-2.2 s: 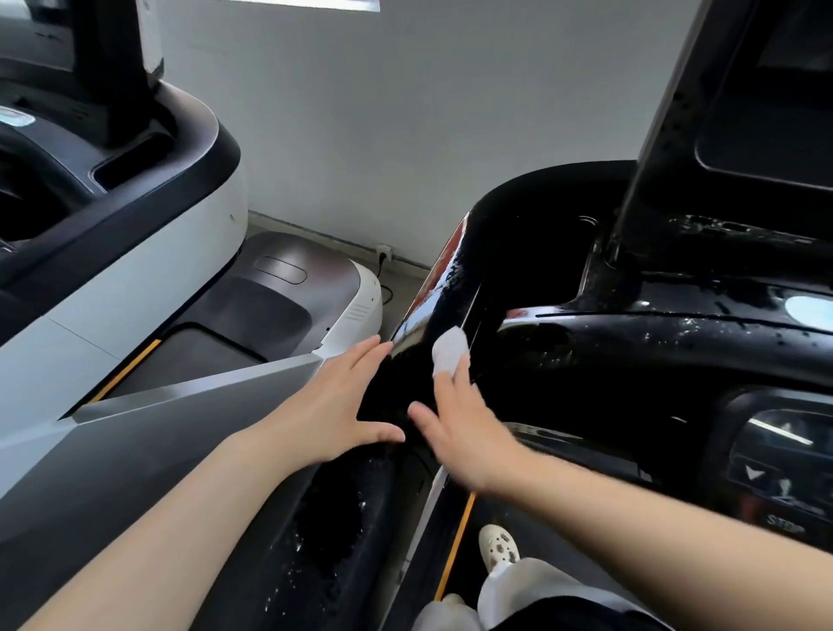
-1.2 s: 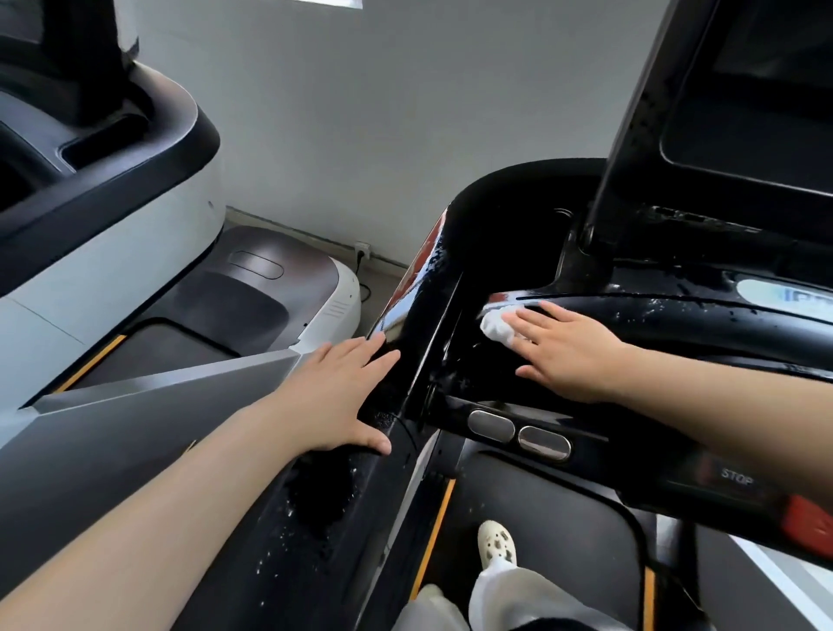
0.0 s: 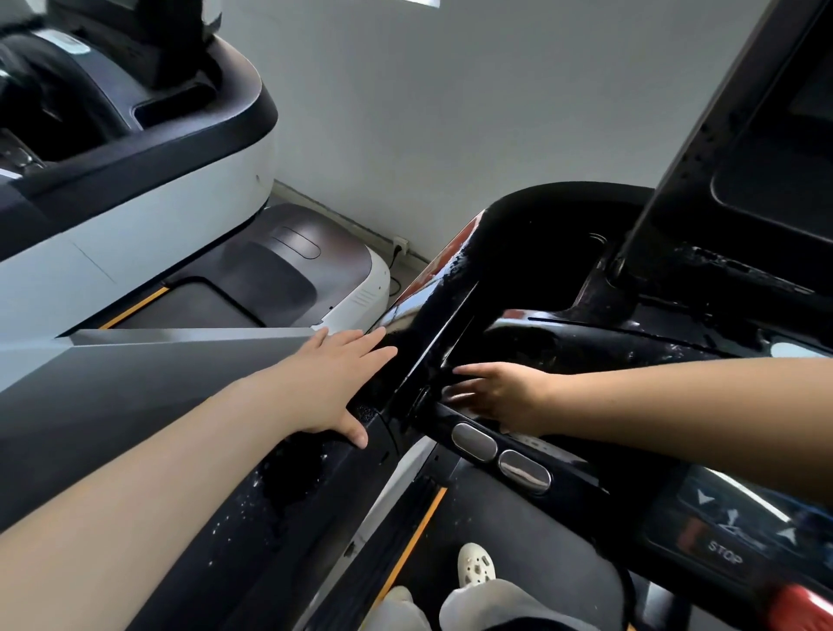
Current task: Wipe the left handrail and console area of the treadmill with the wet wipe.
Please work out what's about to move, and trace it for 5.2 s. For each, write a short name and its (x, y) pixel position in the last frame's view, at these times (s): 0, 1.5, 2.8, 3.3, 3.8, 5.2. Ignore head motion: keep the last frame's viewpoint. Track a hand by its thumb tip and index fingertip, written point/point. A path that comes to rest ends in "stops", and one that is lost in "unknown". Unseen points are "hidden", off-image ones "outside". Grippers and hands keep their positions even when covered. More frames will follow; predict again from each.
white wet wipe: (452, 396) (430, 360) (469, 357) (479, 343) (480, 348) (566, 353)
left hand: (372, 438)/(400, 337) (375, 438)/(402, 336) (444, 338)/(459, 325) (459, 326)/(465, 324) (462, 360)/(459, 344) (591, 397)/(555, 343)
right hand: (486, 427)/(450, 409) (396, 401)/(427, 338) (481, 362)/(500, 334) (475, 374)/(488, 332) (499, 323)/(504, 321) (639, 380)/(611, 370)

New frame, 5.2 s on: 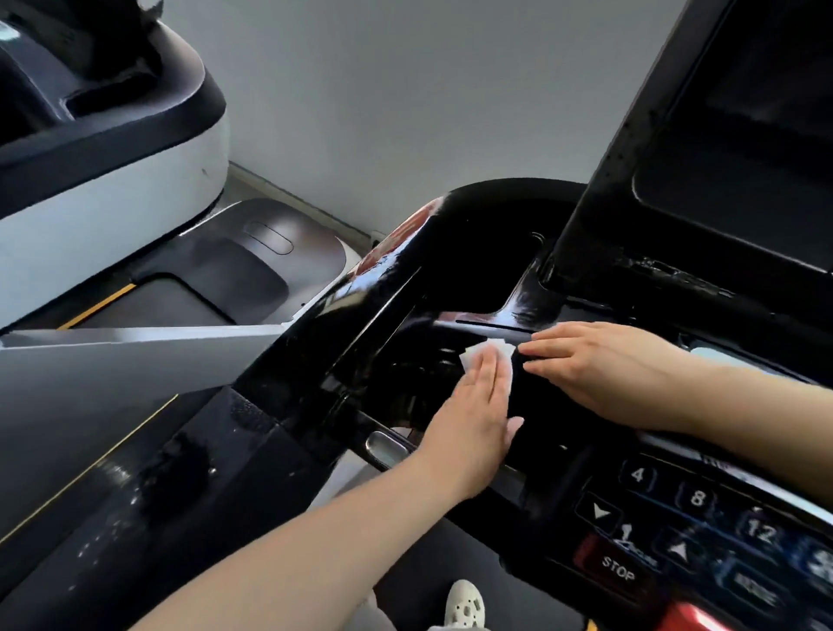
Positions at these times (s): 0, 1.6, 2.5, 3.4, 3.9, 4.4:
white wet wipe: (488, 358) (414, 413) (535, 352) (577, 351) (536, 300) (563, 307)
left hand: (512, 403)/(478, 347) (443, 358)/(409, 395) (544, 408)/(542, 343) (572, 411)/(576, 364) (571, 336)/(541, 287) (566, 363)/(561, 330)
right hand: (554, 385)/(528, 375) (552, 366)/(509, 354) (662, 361)/(618, 328) (692, 358)/(626, 336) (696, 354)/(625, 331) (715, 367)/(645, 336)

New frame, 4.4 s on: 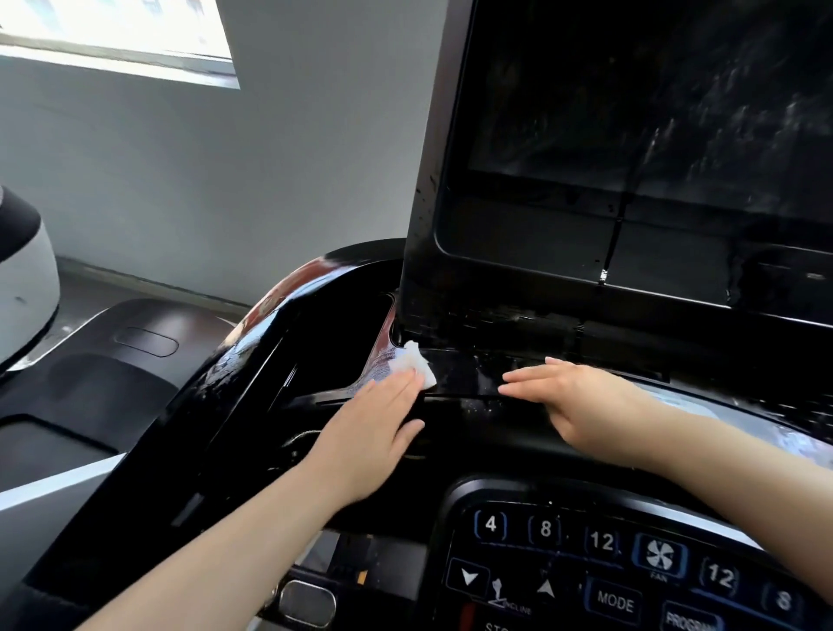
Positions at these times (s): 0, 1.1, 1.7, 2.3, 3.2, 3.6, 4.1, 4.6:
white wet wipe: (410, 367) (244, 352) (141, 445) (319, 276) (44, 525) outside outside (73, 618)
left hand: (420, 424)/(418, 388) (171, 587)/(158, 496) (107, 550)/(76, 453) (214, 441)/(197, 367) outside/(5, 546) outside outside outside
right hand: (544, 393)/(485, 378) (246, 356)/(254, 361) (140, 480)/(135, 440) (300, 298)/(317, 269) (23, 583)/(52, 520) outside outside outside/(80, 578)

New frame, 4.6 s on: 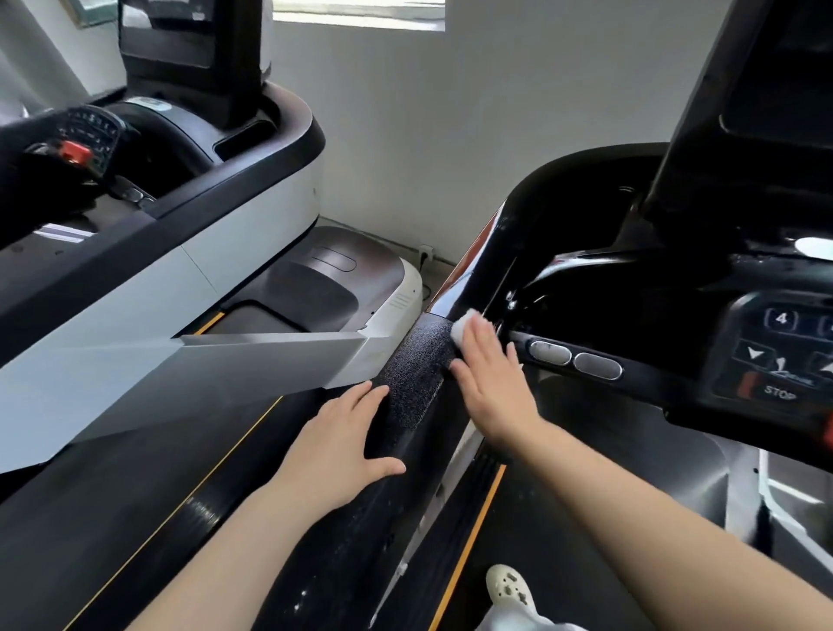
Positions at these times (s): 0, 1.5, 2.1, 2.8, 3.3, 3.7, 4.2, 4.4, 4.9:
white wet wipe: (466, 330) (420, 406) (318, 560) (362, 405) (304, 479) (371, 411) (335, 509) outside outside
left hand: (411, 455)/(391, 369) (389, 482)/(364, 394) (296, 630)/(277, 501) (295, 629)/(275, 505) outside/(270, 502) outside/(261, 493) outside/(172, 592) outside outside
right hand: (449, 356)/(461, 315) (385, 457)/(392, 402) outside/(320, 572) (338, 439)/(344, 405) (292, 536)/(302, 489) (350, 447)/(351, 410) (319, 579)/(339, 511) outside outside

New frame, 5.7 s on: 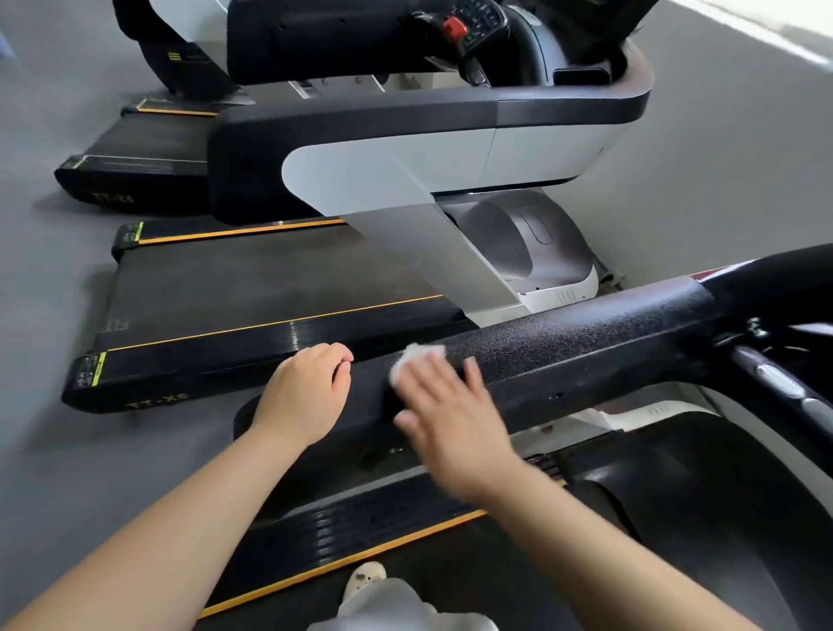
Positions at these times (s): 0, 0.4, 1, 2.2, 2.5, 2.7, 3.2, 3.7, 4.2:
white wet wipe: (415, 364) (448, 340) (332, 369) (406, 391) (382, 398) (338, 401) (257, 417) (246, 432) (253, 457)
left hand: (338, 362)/(347, 363) (341, 354)/(353, 359) (302, 357)/(324, 371) (299, 355)/(319, 370) (302, 356)/(323, 370) (299, 360)/(320, 367) (248, 422)/(264, 424) (245, 469)/(264, 445) (241, 485)/(256, 447)
right hand: (399, 416)/(399, 383) (426, 374)/(434, 346) (301, 412)/(321, 383) (351, 418)/(406, 387) (341, 422)/(385, 400) (287, 443)/(329, 407) (228, 476)/(257, 429) (231, 490)/(259, 445) (254, 517)/(253, 461)

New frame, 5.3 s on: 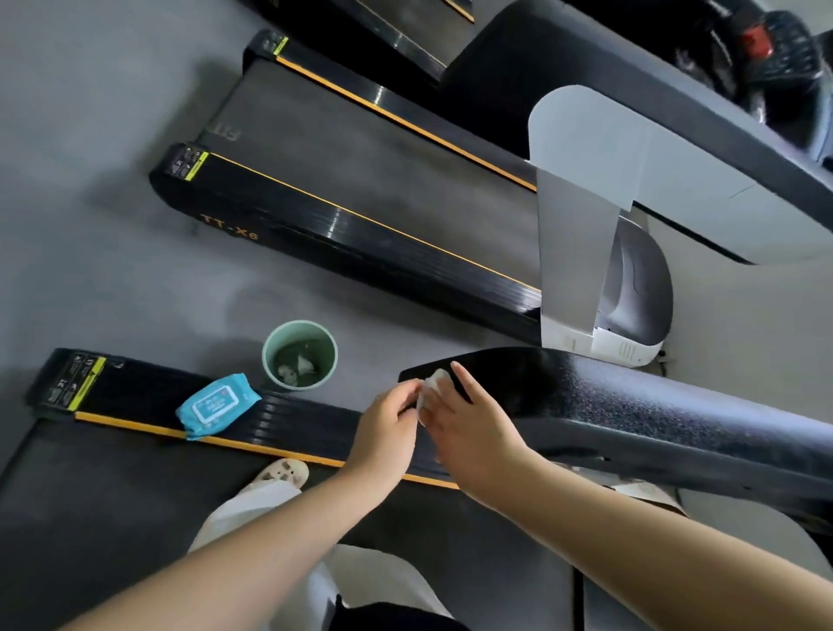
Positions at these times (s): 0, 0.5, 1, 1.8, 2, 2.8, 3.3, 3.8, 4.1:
white wet wipe: (433, 392) (444, 387) (554, 354) (423, 362) (441, 380) (403, 372) (391, 404) (387, 408) (388, 393)
left hand: (411, 402)/(424, 376) (468, 402)/(439, 368) (565, 406)/(557, 345) (447, 384)/(427, 354) (476, 421)/(443, 369) (428, 383)/(404, 364) (382, 380)/(393, 391) (376, 382)/(399, 398) (372, 357)/(413, 376)
right hand: (429, 444)/(406, 387) (514, 428)/(503, 394) (557, 417)/(568, 375) (509, 428)/(512, 372) (510, 429)/(512, 373) stops

